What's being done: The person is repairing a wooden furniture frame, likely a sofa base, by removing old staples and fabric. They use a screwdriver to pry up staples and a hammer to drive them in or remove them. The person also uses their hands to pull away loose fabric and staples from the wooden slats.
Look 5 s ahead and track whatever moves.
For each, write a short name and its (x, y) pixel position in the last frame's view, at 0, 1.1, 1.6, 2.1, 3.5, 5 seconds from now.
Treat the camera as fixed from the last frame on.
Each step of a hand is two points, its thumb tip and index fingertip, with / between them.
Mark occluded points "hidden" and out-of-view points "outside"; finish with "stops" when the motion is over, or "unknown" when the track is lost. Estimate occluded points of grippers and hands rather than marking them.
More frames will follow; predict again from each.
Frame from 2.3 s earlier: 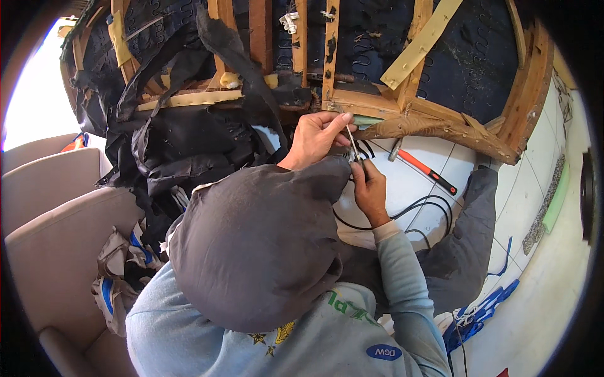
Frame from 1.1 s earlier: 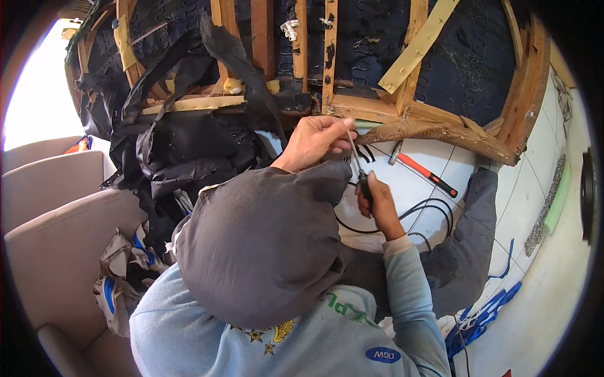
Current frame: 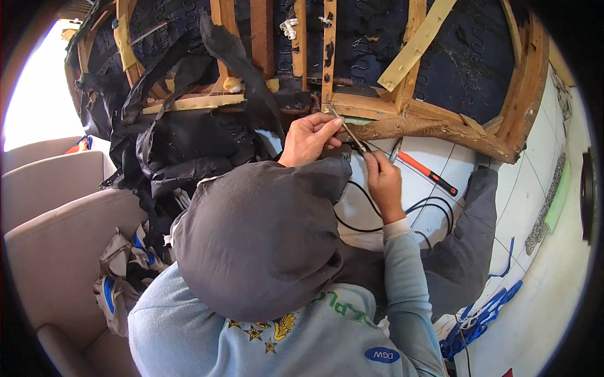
left hand: (339, 119)/(341, 123) (341, 121)/(341, 125) (341, 119)/(342, 125) (337, 117)/(338, 123) (334, 115)/(346, 123) (327, 111)/(322, 111)
right hand: (366, 154)/(369, 158) (362, 161)/(360, 170) (367, 158)/(367, 163) (354, 160)/(352, 166) (356, 153)/(366, 153) (366, 164)/(369, 163)

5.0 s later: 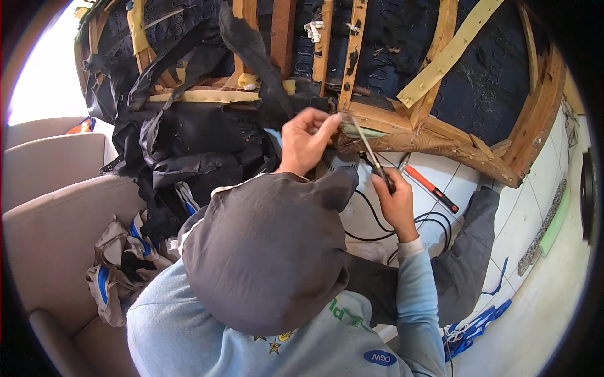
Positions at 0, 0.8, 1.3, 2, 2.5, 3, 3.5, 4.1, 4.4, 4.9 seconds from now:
black-handled screwdriver: (372, 156) (372, 154) (365, 146) (372, 141) (356, 148) (347, 123) (385, 169) (367, 158) (367, 160) (364, 155)
left hand: (341, 118)/(335, 117) (345, 105)/(333, 100) (341, 98)/(331, 96) (337, 101)/(330, 97) (356, 136)/(336, 143) (356, 131)/(341, 141) (344, 88)/(350, 92) (337, 125)/(336, 111) (334, 113)/(330, 107) (333, 112)/(328, 107)
right hand: (373, 175)/(376, 173) (371, 175)/(375, 171) (365, 167)/(367, 165) (374, 162)/(377, 163) (353, 175)/(354, 168) (359, 148)/(366, 134) (382, 176)/(389, 165) (367, 184)/(375, 170) (368, 184)/(376, 170) (371, 181)/(379, 163)

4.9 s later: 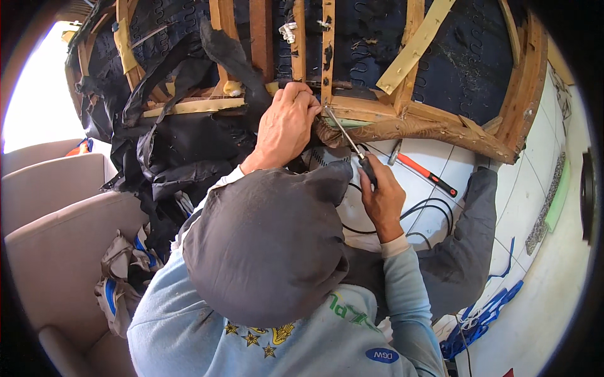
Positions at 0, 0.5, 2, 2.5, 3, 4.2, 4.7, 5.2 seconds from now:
black-handled screwdriver: (354, 148) (349, 151) (340, 155) (350, 151) (354, 138) (384, 164) (392, 175) (379, 206)
left hand: (317, 109)/(312, 105) (316, 110)/(312, 107) (336, 125)/(332, 129) (327, 116)/(317, 122) (325, 115)/(316, 120) (324, 143)/(328, 108) (328, 148)/(329, 109) (338, 154)/(347, 127)
right hand: (363, 173)/(369, 155) (355, 167)/(362, 151) (348, 175)/(356, 174) (362, 165)/(373, 165) (366, 152)/(373, 153) (376, 174)/(385, 164) (378, 182)/(389, 174) (419, 179)/(430, 175)

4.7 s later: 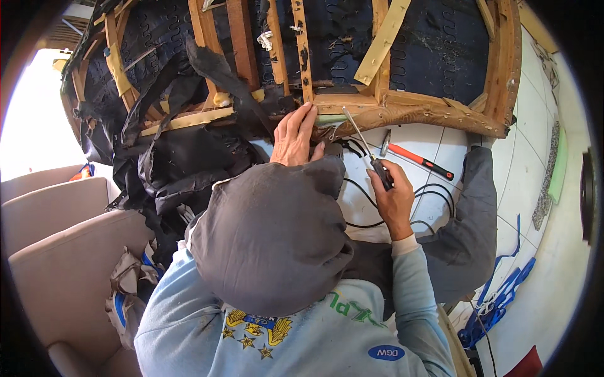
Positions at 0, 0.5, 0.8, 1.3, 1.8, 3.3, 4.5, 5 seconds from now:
black-handled screwdriver: (369, 151) (389, 185) stops
orange-handled hammer: (417, 159) (408, 159) (396, 156) (365, 164) (351, 169) (349, 142) (414, 147) (424, 163)
long yellow tack strip: (383, 41) (383, 41) (383, 41) (383, 41) (383, 41) (383, 41) (383, 41) outside
left hand: (318, 146)/(314, 107) (329, 151)/(334, 124) (332, 157)/(334, 130) (336, 158)/(336, 127) (337, 160)/(335, 127) (332, 154)/(332, 127) (349, 151)/(333, 106) (390, 76)/(372, 72)
right hand: (371, 173)/(381, 164) (413, 167)/(424, 162) (397, 171)/(392, 176) (351, 164)/(356, 153) (344, 160)/(348, 154) (351, 157)/(357, 155) (401, 156)/(396, 162) (418, 157)/(409, 161)

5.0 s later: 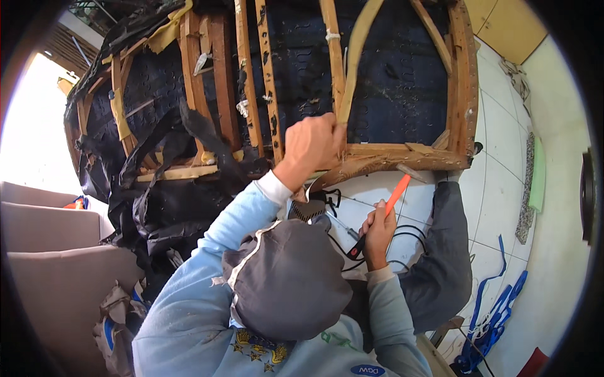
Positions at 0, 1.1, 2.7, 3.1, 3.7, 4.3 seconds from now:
black-handled screwdriver: (347, 229) (347, 229) (347, 229) (363, 146) (373, 17) (346, 1)
orange-handled hammer: (389, 205) (397, 202) (394, 206) (396, 215) stops
long yellow tack strip: (355, 52) (400, 100) stops
left hand: (349, 132)/(336, 130) outside unknown
right hand: (384, 201)/(377, 206) (385, 201)/(383, 204) (398, 223)/(401, 209) (356, 243)/(358, 231) (386, 51)/(392, 45) (356, 21)/(365, 18)

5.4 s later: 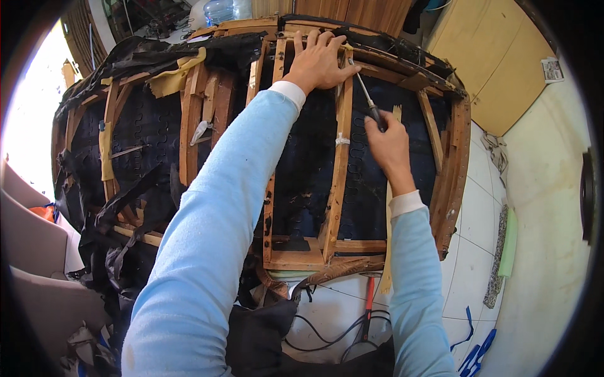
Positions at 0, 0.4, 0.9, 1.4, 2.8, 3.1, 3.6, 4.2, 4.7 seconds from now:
black-handled screwdriver: (368, 98) (365, 99) (369, 83) (375, 164) (409, 289) (417, 279) (398, 299) (387, 285) (335, 315)
brown upholstery fabric: (344, 268) (344, 268) (344, 268) (344, 268) (344, 268) (373, 262) (369, 263) (357, 273) (352, 269)
left hand: (357, 68)/(341, 34) (357, 68)/(342, 34) (356, 70)/(340, 34) (350, 48)/(338, 38) (381, 238)/(381, 218) (356, 267)/(354, 260) (354, 264)/(346, 258) (332, 301)/(349, 278) (326, 297)/(338, 269)
right hand: (370, 118)/(375, 114) (367, 122)/(374, 107) (370, 109)/(379, 96) (375, 179)/(382, 168) (386, 298)/(391, 297) (383, 281)/(384, 284) (399, 308)/(406, 293) (380, 304)/(383, 298) (334, 322)/(340, 316)

